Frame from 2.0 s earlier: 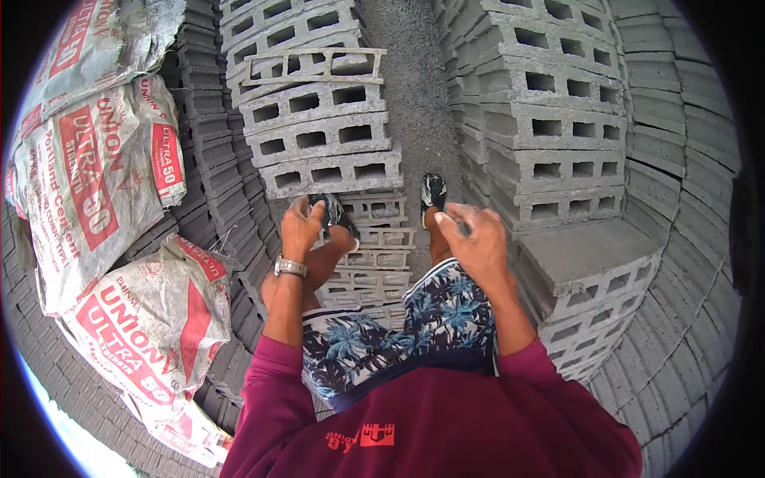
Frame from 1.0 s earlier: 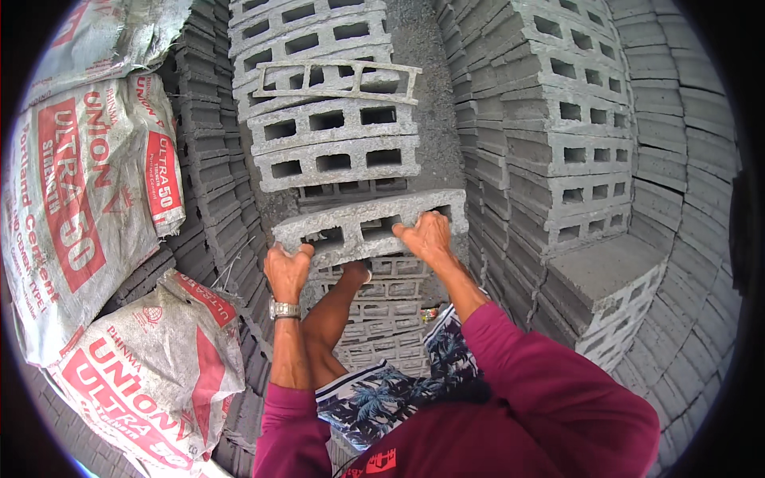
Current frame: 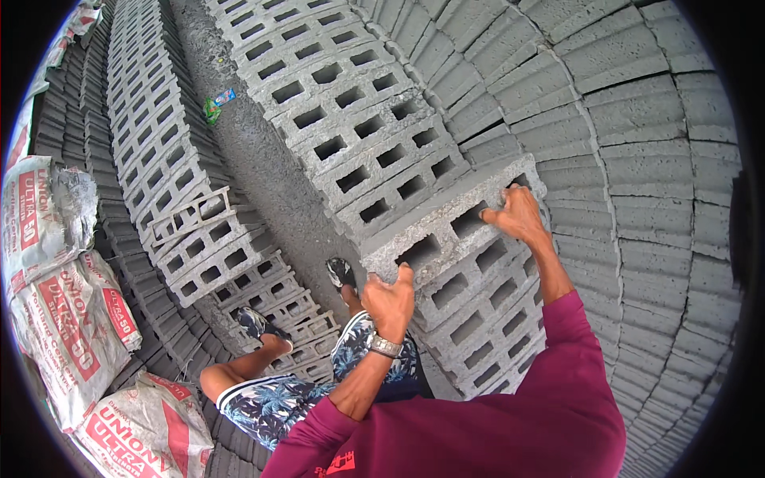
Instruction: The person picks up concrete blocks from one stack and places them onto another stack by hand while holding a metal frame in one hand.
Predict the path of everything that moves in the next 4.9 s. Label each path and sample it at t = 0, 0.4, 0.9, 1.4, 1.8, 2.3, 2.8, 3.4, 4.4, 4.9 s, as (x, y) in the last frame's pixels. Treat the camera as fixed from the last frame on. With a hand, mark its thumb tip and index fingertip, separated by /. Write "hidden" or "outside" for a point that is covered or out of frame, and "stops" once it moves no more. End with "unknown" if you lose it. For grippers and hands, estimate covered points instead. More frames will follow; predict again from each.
gray hollow concrete block: (215, 274) (215, 274) (215, 274) (230, 274) (232, 278) (236, 299) (353, 207) (426, 186) stops
left hand: (401, 267)/(382, 288) (410, 261)/(390, 281) (259, 288)/(255, 283) (199, 293)/(192, 298) (198, 301)/(197, 307) (199, 354)/(198, 370) (281, 272)/(271, 297) (389, 227)/(364, 259) (184, 273)/(180, 283) (186, 270)/(181, 279)
right hand: (487, 216)/(507, 213) (481, 214)/(498, 203) (347, 196)/(363, 183) (231, 277)/(251, 267) (235, 274)/(252, 269) (248, 290)/(267, 282) (382, 204)/(409, 198) (461, 179)/(480, 170) (215, 239)/(230, 235) (226, 237)/(233, 224)

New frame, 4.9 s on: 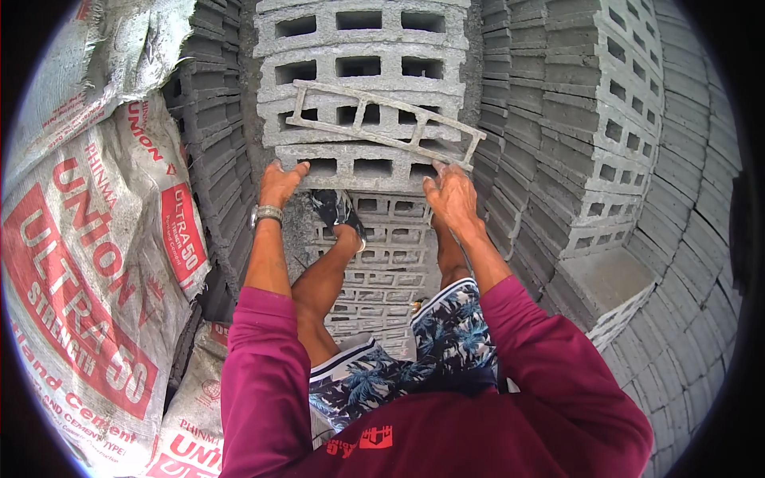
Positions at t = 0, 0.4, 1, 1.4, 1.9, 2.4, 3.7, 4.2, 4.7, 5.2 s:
gray hollow concrete block: (371, 167) (370, 168) (386, 183) (511, 291) (678, 322) (678, 299) (715, 310) (715, 310) hidden hidden
ladder-shaped metal frame: (387, 123) (387, 123) (387, 123) (387, 123) (387, 123) (387, 123) (395, 117) (393, 107) outside outside
left hand: (305, 167)/(276, 165) (307, 167)/(287, 169) (313, 200)/(295, 206) (355, 318)/(336, 315) (572, 295)/(544, 300) (599, 277)/(572, 276) (360, 144)/(347, 141) (349, 145)/(334, 143) (443, 151)/(416, 141) (459, 120)/(439, 123)
right hand: (427, 184)/(438, 168) (401, 185)/(421, 177) (406, 183)/(422, 187) (480, 265)/(494, 262) (632, 281)/(635, 283) (634, 266)/(635, 267) (429, 134)/(428, 118) (427, 128)/(419, 113) (448, 17)/(462, 44) outside/(419, 38)

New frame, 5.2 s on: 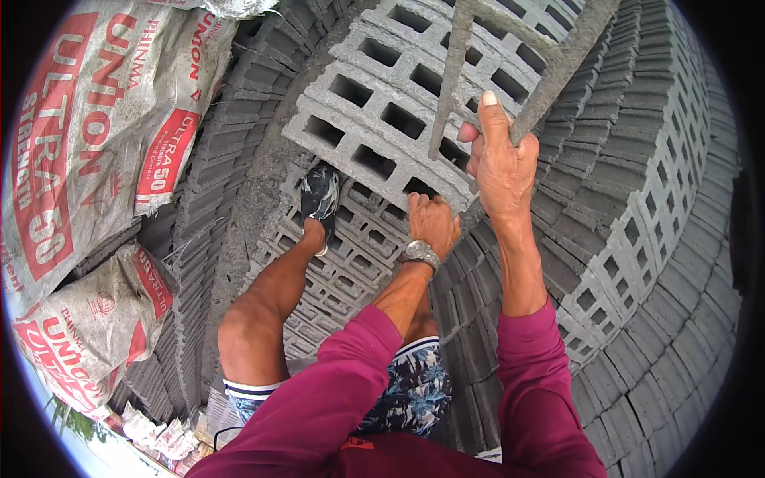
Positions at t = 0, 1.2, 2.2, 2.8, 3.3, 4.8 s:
ladder-shaped metal frame: (514, 42) outside outside outside (533, 111) (518, 110)
right hand: (491, 95)/(474, 132) (367, 43)/(366, 91) (311, 41)/(325, 90) (395, 49)/(393, 93) (500, 166)/(486, 193) (490, 172)/(482, 199)

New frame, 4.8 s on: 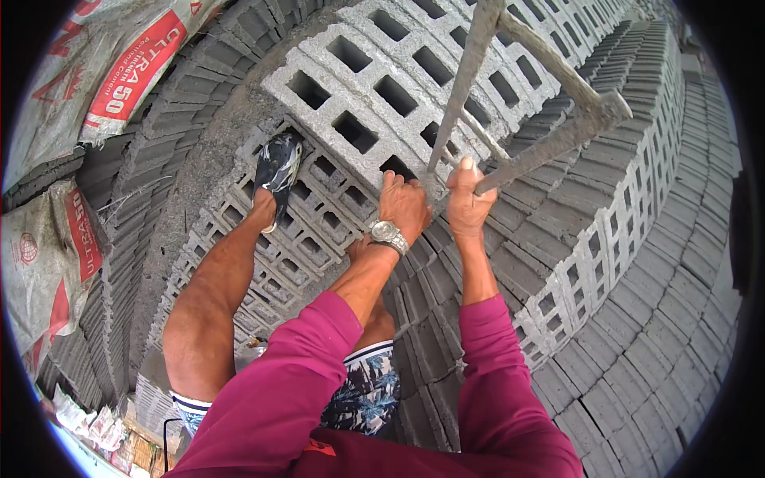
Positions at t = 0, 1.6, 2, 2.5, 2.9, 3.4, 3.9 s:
ladder-shaped metal frame: (516, 105) (434, 9) outside outside outside outside outside
left hand: (424, 208)/(408, 199) (427, 203)/(417, 191) (430, 198)/(420, 189) (429, 198)/(424, 193) (429, 203)/(423, 199) (426, 202)/(419, 198) (425, 204)/(416, 198)
right hand: (479, 158)/(462, 186) (391, 61)/(381, 94) (379, 52)/(372, 89) (345, 42)/(344, 79) outside/(349, 27) (326, 20)/(331, 58) (310, 16)/(311, 53)

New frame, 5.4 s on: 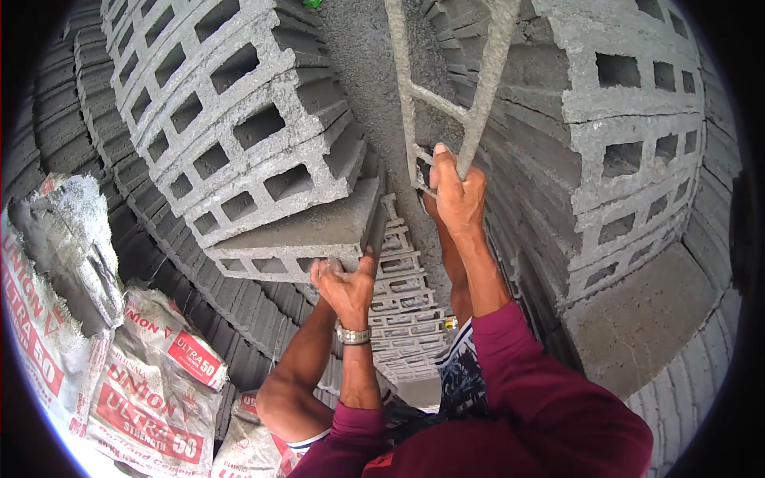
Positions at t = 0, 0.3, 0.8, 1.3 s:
gray hollow concrete block: (296, 246) (291, 253) (298, 244) (281, 255)
ladder-shaped metal frame: (445, 90) (439, 77) (438, 75) (429, 71)
left hand: (366, 254)/(345, 265) (357, 283)/(329, 262) (365, 255)/(345, 267) (346, 165)/(310, 176)
right hand: (441, 148)/(435, 180) (414, 129)/(405, 163) (420, 125)/(412, 162) (429, 129)/(424, 166)

